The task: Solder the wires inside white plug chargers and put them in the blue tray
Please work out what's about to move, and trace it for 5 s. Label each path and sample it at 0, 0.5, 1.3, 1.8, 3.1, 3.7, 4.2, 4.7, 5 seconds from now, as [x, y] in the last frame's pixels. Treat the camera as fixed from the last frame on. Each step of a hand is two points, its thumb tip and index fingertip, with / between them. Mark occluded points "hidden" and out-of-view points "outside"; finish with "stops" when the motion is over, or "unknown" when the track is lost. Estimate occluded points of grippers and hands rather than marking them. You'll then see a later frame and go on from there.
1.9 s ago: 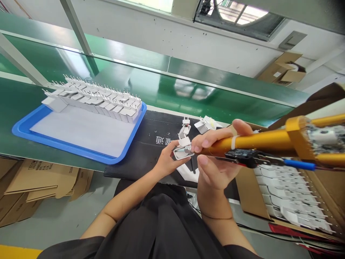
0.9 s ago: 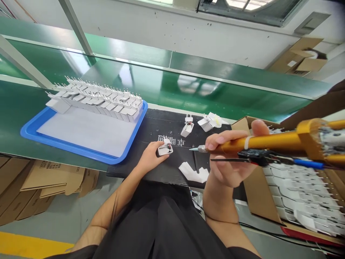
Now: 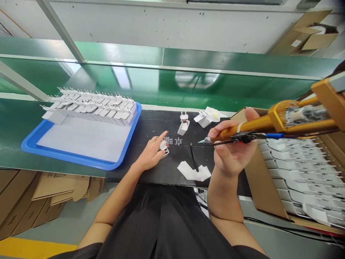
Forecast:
gold soldering tool: [270, 124] [275, 127] [278, 131] [277, 130] hidden [265, 124] [279, 123] stops
white plug charger: [164, 147] [164, 150] [168, 149] [168, 148] [57, 119] [58, 117] stops
white plug charger: [183, 125] [183, 125] [183, 125] [183, 125] [183, 125] [183, 125] [183, 125] [180, 139] [180, 138]
left hand: [162, 149]/[169, 134] [168, 153]/[168, 146] [171, 151]/[170, 145] [170, 153]/[167, 143] [74, 124]/[62, 119] [71, 113]/[36, 98] [189, 136]/[180, 122] [179, 148]/[185, 134] [182, 148]/[182, 136]
right hand: [215, 144]/[245, 116] [219, 145]/[250, 117] [223, 149]/[247, 124] [222, 148]/[250, 121] unknown

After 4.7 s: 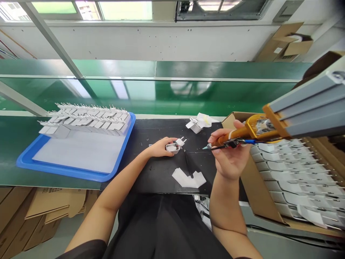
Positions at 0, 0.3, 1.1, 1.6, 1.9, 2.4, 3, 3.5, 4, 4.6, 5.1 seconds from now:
gold soldering tool: [252, 131] [251, 130] [234, 138] [231, 140] [229, 142] [224, 144] [226, 145] [227, 146] [225, 139] [231, 136] [232, 135]
white plug charger: [174, 146] [174, 146] [171, 152] [169, 153] [168, 153] [177, 154] [176, 155] [162, 152] [153, 162] [159, 164] [160, 160]
left hand: [173, 156]/[179, 141] [176, 155]/[176, 143] [176, 160]/[173, 148] [174, 161]/[172, 150] [174, 160]/[171, 150] [182, 161]/[176, 149] [184, 162]/[177, 149] [168, 158]/[164, 147] [158, 162]/[158, 155] [166, 170]/[163, 157] [162, 166]/[162, 153]
right hand: [212, 149]/[228, 135] [211, 150]/[230, 129] [181, 154]/[200, 127] [181, 155]/[199, 127] [178, 161]/[197, 129] [172, 165]/[188, 136] [176, 165]/[192, 132] [184, 162]/[205, 137] [198, 154]/[216, 128] [202, 153]/[218, 127] [202, 152]/[219, 127]

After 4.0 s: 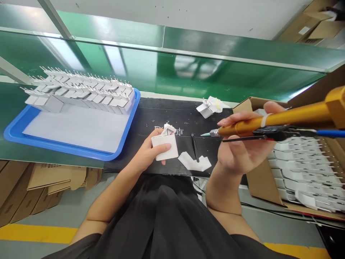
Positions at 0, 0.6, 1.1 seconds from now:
gold soldering tool: [286, 121] [294, 117] [292, 117]
left hand: [172, 145]/[170, 137] [179, 154]/[175, 140] [172, 149]/[172, 136]

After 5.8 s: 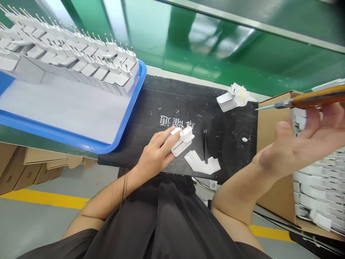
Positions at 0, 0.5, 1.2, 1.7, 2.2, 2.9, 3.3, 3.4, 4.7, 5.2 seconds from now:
gold soldering tool: [321, 98] outside stops
white plug charger: [182, 140] [183, 140] [188, 141] [187, 140] [192, 143] [188, 142] [180, 141] [180, 141] [178, 148] [176, 147]
small white wad: [245, 140] [245, 140] [245, 140] [248, 141] [202, 156] [223, 153] [245, 147] [248, 146] [261, 158] [261, 158]
left hand: [175, 149]/[183, 135] [175, 147]/[185, 134] [181, 148]/[191, 137] [178, 147]/[191, 135] [183, 150]/[194, 139] [180, 149]/[190, 137] [184, 154]/[183, 131] [184, 155]/[183, 131] [183, 149]/[182, 125] [179, 148]/[181, 124]
right hand: [271, 127]/outside [211, 148]/[210, 142] [200, 160]/[198, 154] [246, 140]/[244, 137] [199, 159]/[199, 155] [220, 154]/[223, 150] [247, 145]/[244, 144] [243, 144]/[243, 145] [177, 160]/[182, 149] [175, 160]/[181, 149]

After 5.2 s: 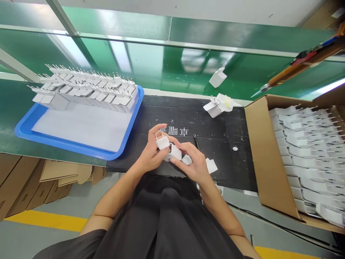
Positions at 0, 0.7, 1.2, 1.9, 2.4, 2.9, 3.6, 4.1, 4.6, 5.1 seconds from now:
white plug charger: [169, 147] [172, 149] [172, 151] [171, 149] [127, 122] [93, 125] [33, 97] [51, 101] stops
white plug charger: [218, 78] [218, 78] [218, 78] [218, 78] [176, 73] [165, 82] [193, 124] [186, 126] [180, 137] [181, 144]
left hand: [171, 147]/[169, 128] [171, 152]/[172, 141] [173, 154]/[173, 143] [176, 160]/[172, 151] [125, 110]/[135, 116] [100, 119]/[108, 119] [68, 101]/[54, 94] [74, 97]/[21, 75] [176, 151]/[171, 131] [170, 145]/[171, 133]
right hand: [171, 160]/[174, 150] [174, 159]/[177, 149] [174, 160]/[176, 150] [174, 156]/[172, 146] [172, 83]/[186, 66] [168, 85]/[170, 82] [197, 130]/[199, 124] [184, 136]/[187, 121] [177, 143]/[177, 126] [177, 148]/[179, 131]

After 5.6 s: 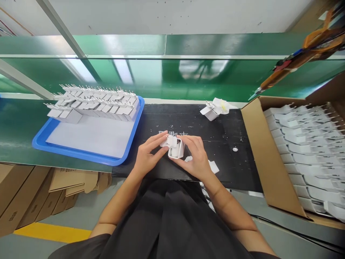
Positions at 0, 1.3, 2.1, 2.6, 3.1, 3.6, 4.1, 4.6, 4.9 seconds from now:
gold soldering tool: [296, 60] [284, 63] hidden hidden hidden hidden hidden hidden hidden
white plug charger: [174, 146] [161, 147] [174, 141] [177, 142] [176, 142] [181, 141] [181, 143] [168, 141] [163, 146]
left hand: [169, 149]/[170, 139] [172, 157]/[171, 145] [181, 148]/[177, 135] [187, 148]/[183, 134] [185, 148]/[181, 134] [193, 148]/[189, 138] [194, 150]/[190, 137] [179, 147]/[175, 134] [173, 147]/[169, 139]
right hand: [173, 154]/[176, 137] [263, 74]/[279, 57] [194, 148]/[231, 106] [200, 142]/[229, 110] [195, 147]/[228, 111] [186, 153]/[219, 115] [189, 153]/[218, 117] [211, 157]/[241, 114] [218, 133]/[253, 96]

